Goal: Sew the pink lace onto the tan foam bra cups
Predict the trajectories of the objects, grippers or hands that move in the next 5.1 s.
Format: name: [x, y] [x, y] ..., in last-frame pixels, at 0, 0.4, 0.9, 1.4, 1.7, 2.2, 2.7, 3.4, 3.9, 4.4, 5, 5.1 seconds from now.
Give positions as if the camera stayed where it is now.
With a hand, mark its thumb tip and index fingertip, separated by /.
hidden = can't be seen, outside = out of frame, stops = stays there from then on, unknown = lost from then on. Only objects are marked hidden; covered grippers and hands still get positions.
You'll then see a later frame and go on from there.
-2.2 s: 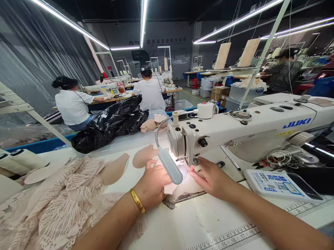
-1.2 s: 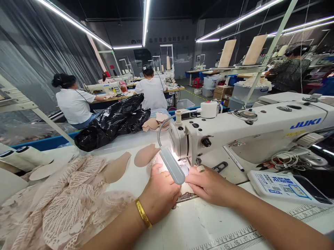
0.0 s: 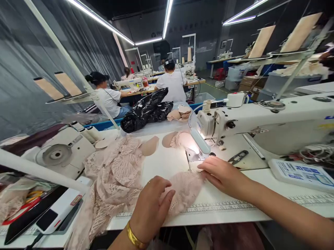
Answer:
pink lace piece: [183, 190] [194, 190] [187, 191] [185, 189] [188, 195] [189, 189] [189, 189] [182, 155] [174, 158] stops
tan foam bra cup: hidden hidden hidden hidden hidden [152, 142] [176, 171] [182, 153] [191, 168] [199, 166] stops
left hand: [172, 191]/[173, 192] [200, 191]/[193, 197] [185, 173]/[184, 171] [182, 170]/[176, 165] [182, 174]/[174, 180] [155, 146]/[152, 142] [180, 165]/[176, 172] [169, 157]/[168, 162] [184, 166]/[186, 171] [198, 164]/[200, 167] [198, 164]/[203, 166] [199, 164]/[204, 165]
right hand: [204, 171]/[200, 173] [193, 190]/[188, 174] [196, 182]/[188, 171] [193, 169]/[194, 177] [197, 163]/[196, 173] [194, 161]/[197, 168] [197, 160]/[195, 165] [203, 162]/[194, 163] [207, 162]/[201, 169] [211, 163]/[205, 169] [211, 163]/[204, 167] [211, 162]/[204, 165]

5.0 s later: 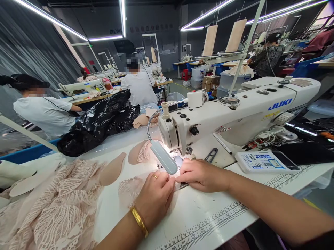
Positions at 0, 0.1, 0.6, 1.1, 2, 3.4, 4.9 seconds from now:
pink lace piece: [140, 189] [139, 189] [140, 177] [142, 162] [163, 182] [168, 242] [184, 204]
tan foam bra cup: [175, 185] [176, 184] [175, 181] [171, 178] [170, 183] [178, 241] [176, 182]
left hand: [171, 184]/[177, 184] [172, 185]/[178, 182] [173, 178]/[177, 176] [171, 172]/[175, 173] [160, 188]/[167, 179] [156, 221]/[160, 208] [169, 205]/[168, 208]
right hand: [186, 178]/[179, 184] [185, 176]/[179, 181] [185, 172]/[185, 179] [186, 169]/[180, 174] [172, 186]/[169, 174] [188, 228]/[184, 192] [190, 164]/[183, 171]

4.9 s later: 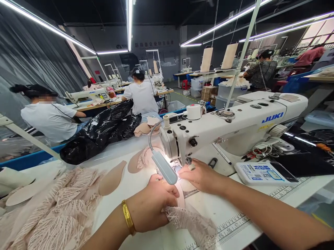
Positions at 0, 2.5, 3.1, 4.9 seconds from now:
pink lace piece: [185, 217] [184, 182] [177, 190] [177, 180]
tan foam bra cup: [176, 193] [180, 182] [175, 190] [178, 184]
left hand: [170, 217]/[169, 220] [170, 187]/[179, 187] [170, 211]/[175, 201] unknown

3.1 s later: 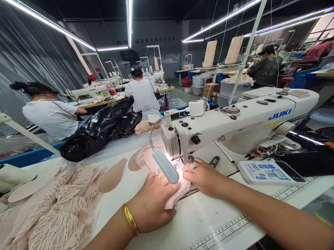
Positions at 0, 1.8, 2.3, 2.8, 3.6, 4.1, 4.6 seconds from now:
pink lace piece: [178, 189] [178, 179] [178, 178] [179, 177] [169, 174] [147, 159] [157, 205]
tan foam bra cup: [176, 189] [179, 183] [180, 183] [180, 182] [169, 174] [148, 159] hidden
right hand: [194, 176]/[189, 182] [195, 174]/[183, 176] [193, 168]/[187, 173] [194, 173]/[190, 179] [192, 177]/[186, 182] [192, 178]/[185, 182] [191, 177]/[184, 180]

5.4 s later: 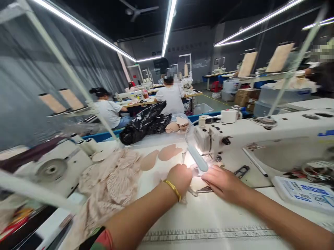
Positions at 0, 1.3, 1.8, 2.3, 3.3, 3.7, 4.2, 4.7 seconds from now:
pile of pink lace: [110, 184] [116, 184] [113, 182] [110, 179] stops
pink lace piece: hidden hidden hidden hidden [169, 196] [178, 197] [200, 230] [188, 212]
black thread snips: [241, 172] [241, 172] [241, 172] [228, 171] [230, 184] [251, 180] stops
left hand: [189, 185]/[192, 183] [113, 211]/[115, 211] unknown

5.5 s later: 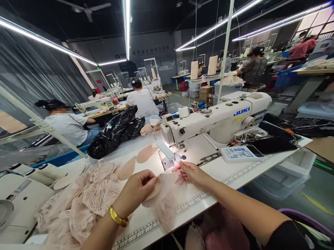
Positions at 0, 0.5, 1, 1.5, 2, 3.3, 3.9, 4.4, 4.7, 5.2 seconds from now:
pink lace piece: [168, 209] [171, 219] [149, 165] [146, 172] [149, 172] [152, 158] [150, 158] [151, 190] [155, 198] [166, 205]
tan foam bra cup: [152, 189] [165, 198] [152, 167] [169, 176] [174, 172] [174, 170] [173, 170] [161, 184] [165, 196] [177, 207]
left hand: [156, 176]/[154, 184] [176, 214]/[180, 183] [149, 179]/[148, 185] [167, 174]/[166, 181] [170, 171]/[173, 173] [171, 163]/[173, 166] [165, 161]/[169, 163] [142, 203]/[142, 191] [159, 205]/[172, 202] [162, 196]/[160, 186]

